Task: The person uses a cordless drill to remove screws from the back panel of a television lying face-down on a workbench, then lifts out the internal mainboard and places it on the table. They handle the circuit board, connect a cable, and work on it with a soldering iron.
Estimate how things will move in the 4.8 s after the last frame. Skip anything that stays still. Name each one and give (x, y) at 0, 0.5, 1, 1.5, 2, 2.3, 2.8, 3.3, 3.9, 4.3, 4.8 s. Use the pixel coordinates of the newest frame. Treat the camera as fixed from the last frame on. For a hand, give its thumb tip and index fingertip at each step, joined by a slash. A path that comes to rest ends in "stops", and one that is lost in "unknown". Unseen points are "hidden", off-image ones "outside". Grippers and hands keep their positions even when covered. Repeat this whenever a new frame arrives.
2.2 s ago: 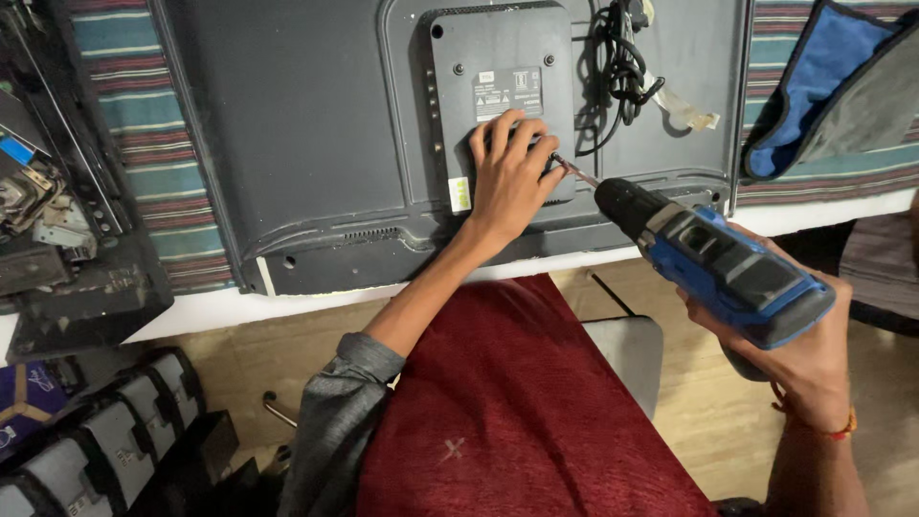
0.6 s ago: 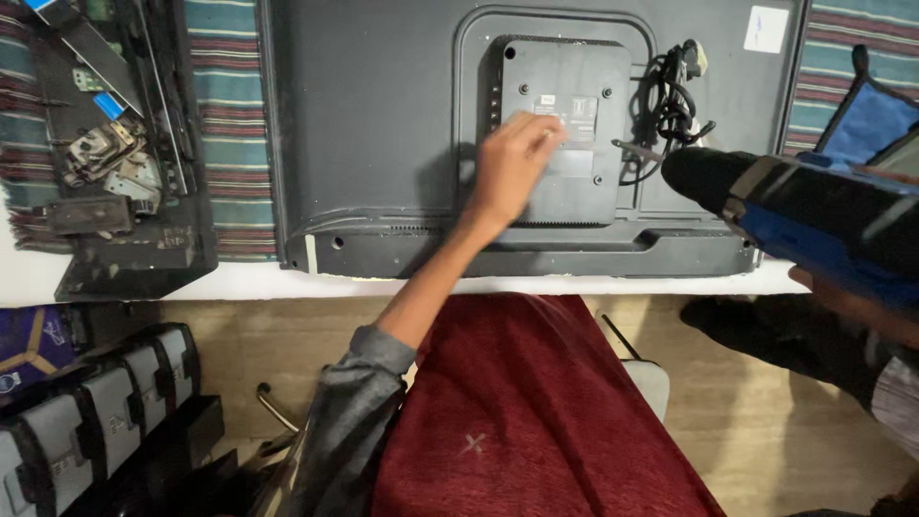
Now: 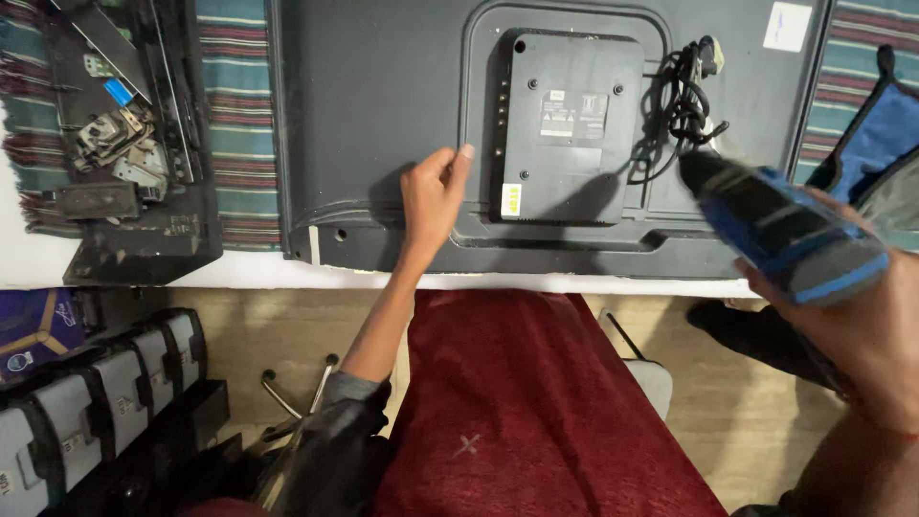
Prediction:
blue and black cordless drill: (787, 230) (754, 217) (729, 149) (710, 141) (708, 59) (718, 42) (717, 9) (672, 16) (661, 4) (659, 11) (651, 4)
left hand: (471, 148)/(452, 180) (462, 146)/(452, 169) (530, 107)/(515, 80) (562, 101)/(545, 77) (526, 88)/(525, 64) (509, 70)/(512, 58) (497, 68)/(496, 64) (488, 71)/(491, 67) stops
right hand: (746, 276)/(788, 200) (738, 265)/(780, 184) (690, 202)/(719, 169) (681, 199)/(709, 153) (680, 143)/(681, 30) (703, 123)/(712, 12) (698, 99)/(721, 17) (678, 94)/(688, 19) (689, 62)/outside (681, 79)/(682, 33) (660, 71)/outside

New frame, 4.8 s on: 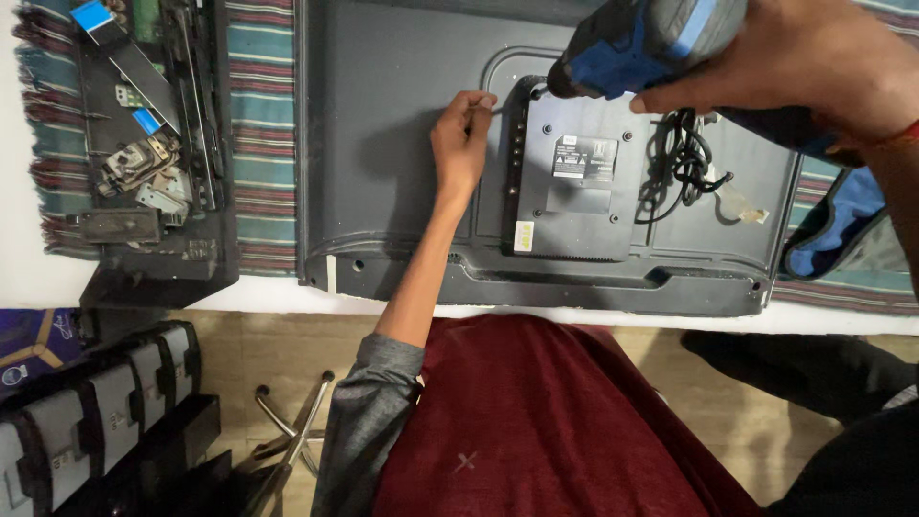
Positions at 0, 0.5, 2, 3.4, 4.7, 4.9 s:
blue and black cordless drill: (653, 47) (715, 116) (646, 133) (768, 326) (748, 362) (720, 383)
small dark screw: (491, 112) (493, 109) (490, 130) hidden (255, 148) (255, 148)
left hand: (485, 100)/(489, 100) (480, 112)/(485, 112) (486, 147)/(501, 151) (233, 132)/(241, 124) (431, 198)/(429, 195) (446, 206)/(444, 202)
right hand: (660, 109)/(660, 14) (722, 174)/(727, 81) (671, 177)/(639, 79) (724, 364)/(754, 325) (703, 394)/(748, 333) (683, 428)/(720, 351)

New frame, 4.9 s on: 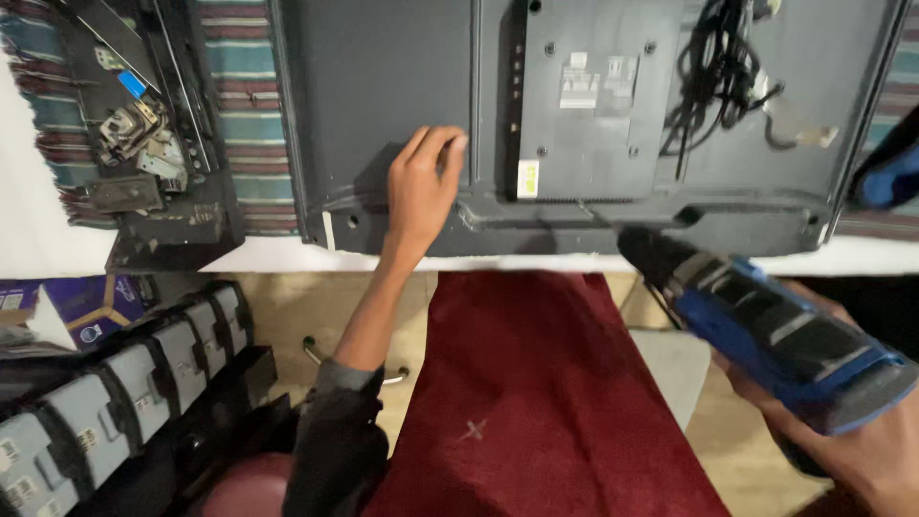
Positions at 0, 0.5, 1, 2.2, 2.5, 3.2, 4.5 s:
blue and black cordless drill: (775, 330) (772, 302) (726, 300) (644, 231) (657, 251) (758, 315) (860, 92)
left hand: (458, 145)/(457, 141) (525, 180)/(509, 180) (529, 180)/(511, 170) (467, 161)/(467, 160) (470, 162)/(468, 160) (507, 187)/(504, 153) (458, 121)/(447, 100)
right hand: (726, 378)/(778, 294) (723, 348)/(783, 278) (691, 343)/(740, 251) (682, 274)/(646, 168) (687, 286)/(649, 190) (758, 310)/(746, 232) (848, 134)/(905, 73)

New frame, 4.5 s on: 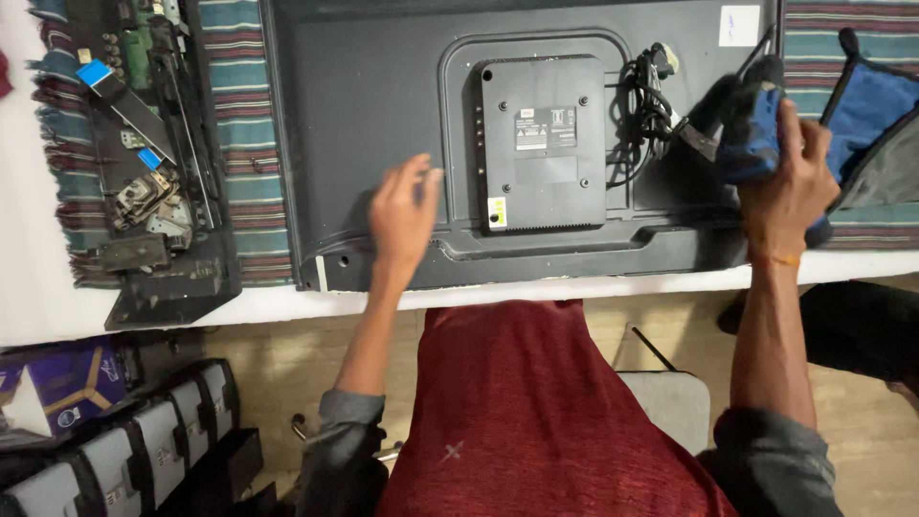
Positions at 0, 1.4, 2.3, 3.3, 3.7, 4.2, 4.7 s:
blue and black cordless drill: (754, 129) (727, 117) stops
left hand: (433, 175)/(422, 158) (496, 216)/(459, 190) (504, 213)/(462, 185) (507, 236)/(483, 221) (503, 237)/(483, 222) (492, 184)/(465, 162) (485, 189)/(469, 186)
right hand: (759, 164)/(784, 113) (648, 134)/(644, 83) (608, 136)/(616, 93) (583, 217)/(604, 181) (583, 219)/(604, 183) (610, 207)/(607, 187) (689, 204)/(705, 160)

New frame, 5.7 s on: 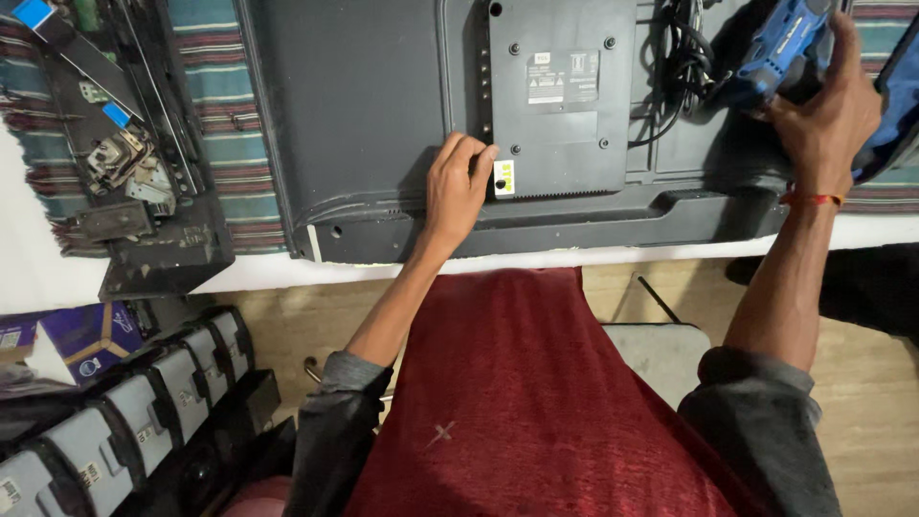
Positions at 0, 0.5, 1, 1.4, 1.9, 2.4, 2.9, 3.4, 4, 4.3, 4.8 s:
blue and black cordless drill: (783, 50) (789, 55) (866, 222) (708, 225) (699, 218) (674, 126) (671, 133) (698, 157) (756, 207) (759, 276) (762, 230)
left hand: (493, 148)/(483, 154) (493, 147)/(485, 135) (504, 172)/(492, 130) (543, 166)/(516, 131) (544, 153)/(527, 129) (534, 157)/(531, 128) (535, 151)/(532, 130) (525, 132)/(515, 125) (447, 132)/(440, 123) (334, 171)/(335, 167) (265, 172)/(265, 167)
right hand: (770, 110)/(833, 30) (784, 121)/(842, 47) (846, 221)/(868, 186) (703, 276)/(726, 235) (695, 270)/(719, 230) (685, 180)/(656, 80) (687, 187)/(651, 90) (675, 205)/(666, 98) (737, 241)/(772, 161) (749, 277)/(787, 217) (739, 283)/(778, 237)

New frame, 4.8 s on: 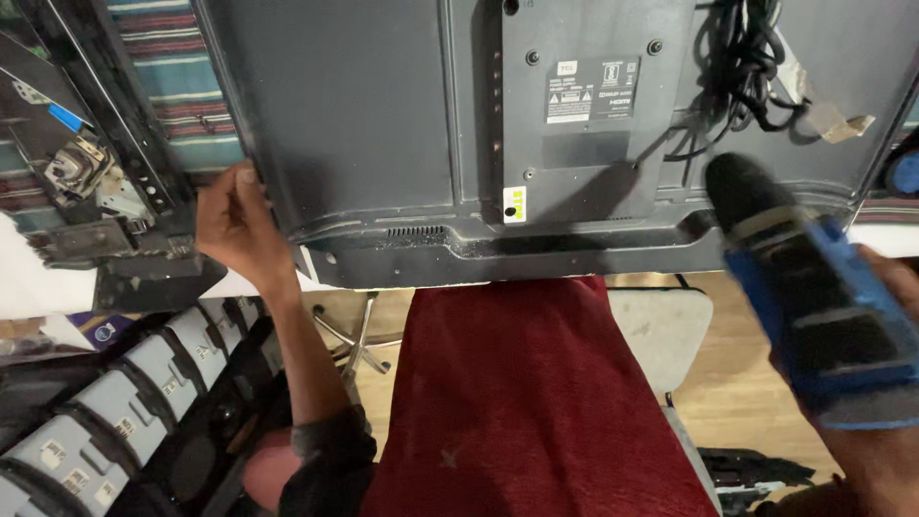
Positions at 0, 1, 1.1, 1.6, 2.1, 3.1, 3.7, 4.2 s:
blue and black cordless drill: (811, 294) (821, 323) (767, 345) (839, 329) (817, 331) (842, 310) (889, 232) (889, 155)
left hand: (244, 174)/(244, 166) (222, 195)/(218, 190) (219, 192)/(213, 190) (261, 176)/(255, 185) (521, 223)/(488, 183) (491, 137)/(467, 101) outside (634, 76)/(649, 22)
right hand: (769, 328)/(823, 279) (763, 341)/(800, 314) (766, 341)/(804, 318) (801, 390)/(830, 378) (770, 375)/(811, 331) (789, 365)/(862, 307) (805, 280)/(888, 215) (817, 225)/outside

